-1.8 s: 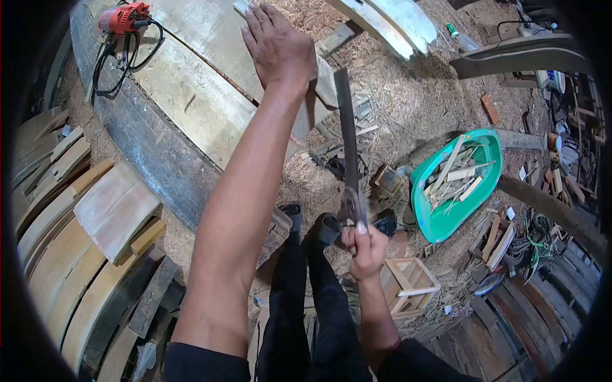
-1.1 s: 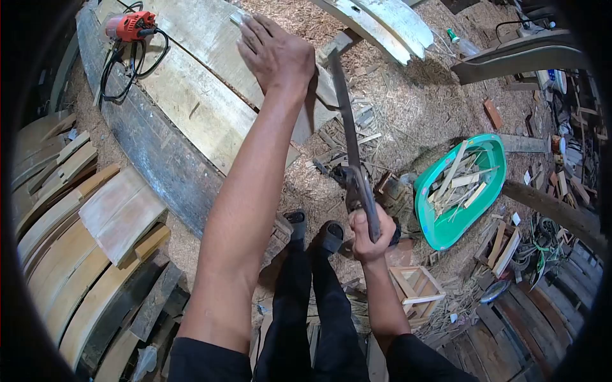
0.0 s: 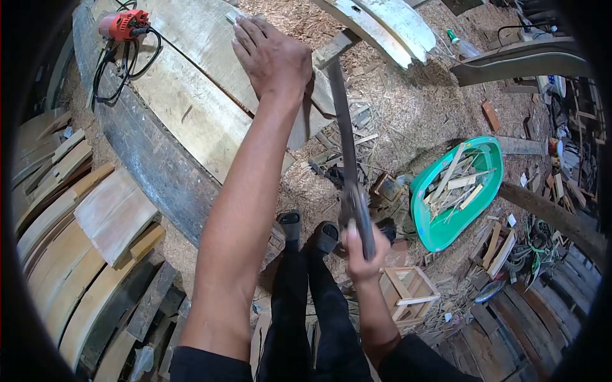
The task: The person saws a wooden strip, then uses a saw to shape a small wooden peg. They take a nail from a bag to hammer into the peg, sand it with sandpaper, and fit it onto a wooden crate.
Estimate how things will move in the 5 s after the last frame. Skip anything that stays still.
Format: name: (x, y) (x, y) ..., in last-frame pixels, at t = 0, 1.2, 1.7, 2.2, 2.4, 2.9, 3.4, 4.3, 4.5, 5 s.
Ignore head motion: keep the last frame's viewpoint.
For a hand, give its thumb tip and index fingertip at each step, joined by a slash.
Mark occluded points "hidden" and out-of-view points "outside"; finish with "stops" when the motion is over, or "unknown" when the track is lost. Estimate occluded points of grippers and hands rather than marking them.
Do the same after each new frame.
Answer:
hand saw: (349, 162) (347, 149) (350, 161) (350, 171) (346, 141) (352, 173) (349, 152) (345, 147) (348, 140) (348, 177)
right hand: (350, 228)/(348, 229) (344, 209)/(344, 219) (350, 225)/(347, 227) (350, 234)/(347, 236) (348, 200)/(345, 209) (354, 239)/(350, 241) (350, 218)/(348, 218) (342, 208)/(341, 206) (347, 203)/(346, 208) (348, 234)/(345, 235)

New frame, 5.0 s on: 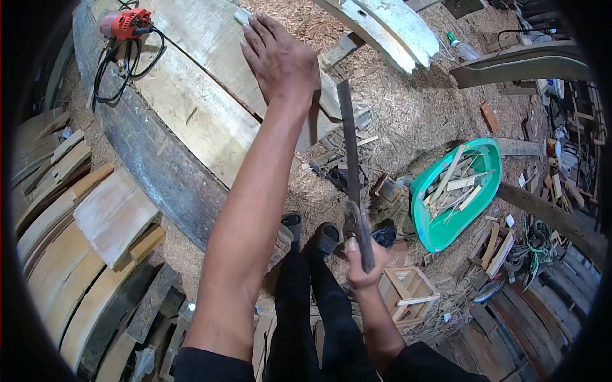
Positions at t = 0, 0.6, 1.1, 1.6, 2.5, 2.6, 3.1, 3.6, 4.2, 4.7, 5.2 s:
hand saw: (353, 180) (352, 175) (349, 149) (351, 157) (367, 206) (374, 205) (435, 219) (524, 329) outside outside (377, 365)
pale wooden strip: (291, 64) (291, 62) (291, 61) (291, 62) (293, 64) (286, 69) (302, 159) (431, 298) (424, 363) (377, 368) (377, 332)
right hand: (353, 235)/(350, 237) (348, 231)/(349, 240) (345, 208)/(349, 224) (349, 218)/(351, 232) (346, 257)/(348, 267) (354, 256)/(360, 270) (393, 257)/(384, 254) (474, 346)/(470, 333) outside outside (374, 362)/(370, 354)

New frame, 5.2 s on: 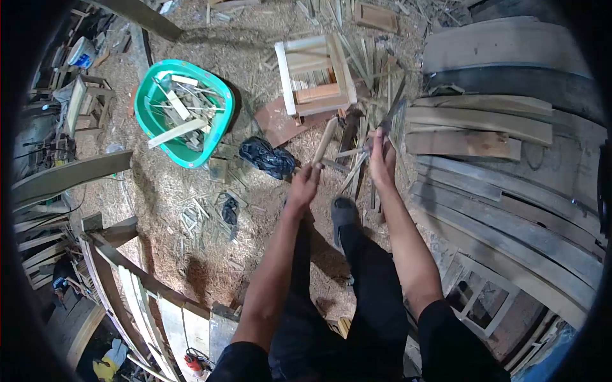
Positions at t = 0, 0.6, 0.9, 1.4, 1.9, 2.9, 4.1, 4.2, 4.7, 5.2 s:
pale wooden strip: (322, 148) (315, 137) (292, 139) (282, 145) (278, 149) (282, 151) (270, 149) (270, 147) (299, 143) (309, 143)
hatchet with dark handle: (348, 138) (348, 138) (333, 152) (343, 148) (318, 162) (295, 145) (307, 138) (310, 140) (321, 145) (321, 145)
left hand: (318, 167)/(321, 169) (315, 147)/(315, 144) (291, 145)/(289, 147) (281, 151)/(278, 153) (277, 151)/(276, 158) (281, 154)/(281, 162) (267, 155)/(273, 160) (266, 154)/(273, 157) (292, 146)/(302, 154) (301, 146)/(307, 152)
right hand: (378, 131)/(368, 138) (350, 134)/(357, 131) (338, 139)/(349, 136) (351, 134)/(357, 128) (331, 149)/(332, 141) (296, 142)/(293, 135) (305, 144)/(306, 134) (310, 148)/(310, 137) (306, 134)/(301, 132) (318, 128)/(314, 133)

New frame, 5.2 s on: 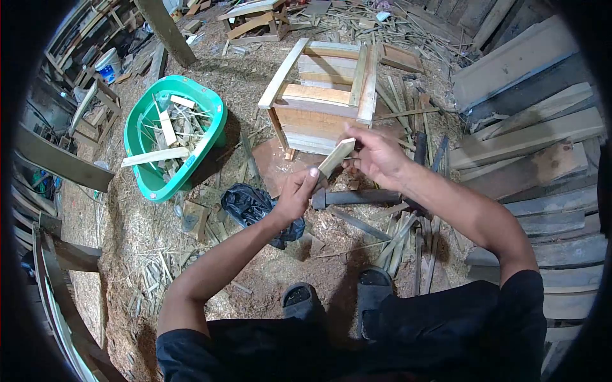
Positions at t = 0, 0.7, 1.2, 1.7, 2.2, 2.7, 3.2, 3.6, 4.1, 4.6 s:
pale wooden strip: (330, 162) (340, 125) (385, 115) (396, 92) (367, 81) (366, 84) (367, 86) (372, 89) (370, 87) (367, 84)
pale wooden strip: (359, 75) (359, 75) (359, 75) (359, 75) (344, 82) (357, 81) (359, 82) (364, 85) (363, 84) (359, 80)
small wooden crate: (320, 97) (320, 97) (327, 99) (336, 103) (343, 98) stops
left hand: (313, 168)/(324, 188) (321, 124)/(328, 141) (288, 85)/(285, 95) (298, 97)/(286, 105) (352, 121)/(341, 90) (368, 124)/(360, 90) (374, 124)/(360, 90) (378, 129)/(367, 97) (379, 127)/(368, 97) (372, 122)/(361, 91)
right hand: (348, 124)/(341, 137) (364, 84)/(355, 93) (378, 75)/(371, 78) (382, 42)/(378, 52) (357, 43)/(364, 45) (373, 67)/(379, 65) (372, 67)/(381, 66) (377, 71)/(385, 68) (376, 70)/(385, 68) (370, 66)/(380, 62)

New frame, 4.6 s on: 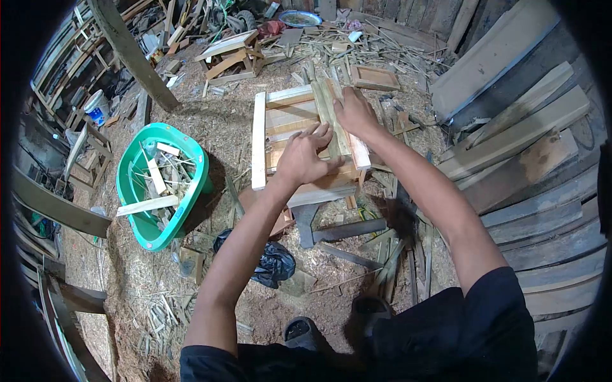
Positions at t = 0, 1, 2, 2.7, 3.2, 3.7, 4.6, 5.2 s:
pale wooden strip: (338, 118) (337, 118) (358, 99) stops
pale wooden strip: (326, 119) (326, 120) (286, 130) (261, 199) stops
black plastic bag of nails: (263, 260) (263, 260) (263, 260) (263, 260) (263, 260) (257, 255) (260, 252) (264, 246)
left hand: (342, 162)/(329, 130) (330, 134)/(319, 129) (293, 155)/(293, 146) (272, 216)/(274, 212) (269, 231)/(268, 217) (258, 264)/(255, 253) (265, 271)/(264, 256) (263, 264)/(262, 254)
right hand: (337, 101)/(347, 94) (334, 111)/(343, 111) (354, 102)/(369, 100) (274, 217)/(275, 220) (286, 213)/(283, 207) (274, 258)/(269, 253) (273, 252)/(266, 251) (280, 246)/(271, 241)

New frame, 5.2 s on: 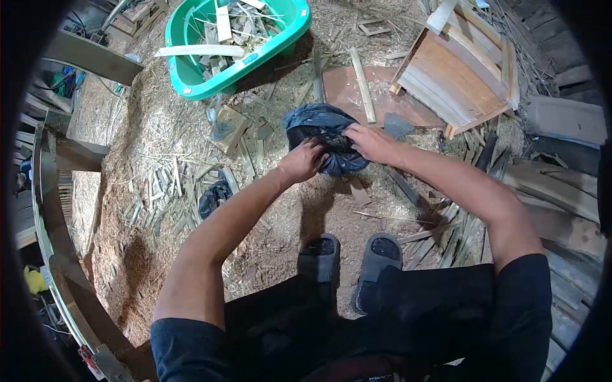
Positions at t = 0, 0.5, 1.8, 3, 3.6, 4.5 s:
black plastic bag of nails: (325, 139) (325, 142) (348, 103) (346, 105) stops
left hand: (324, 159)/(328, 147) (322, 165)/(330, 155) (341, 116)/(347, 94) (341, 113)/(342, 96) (342, 112)/(343, 98) (339, 119)/(339, 90)
right hand: (354, 148)/(347, 137) (350, 153)/(348, 146) (360, 112)/(353, 104) (354, 114)/(351, 97) (355, 104)/(354, 100) (356, 119)/(349, 87)

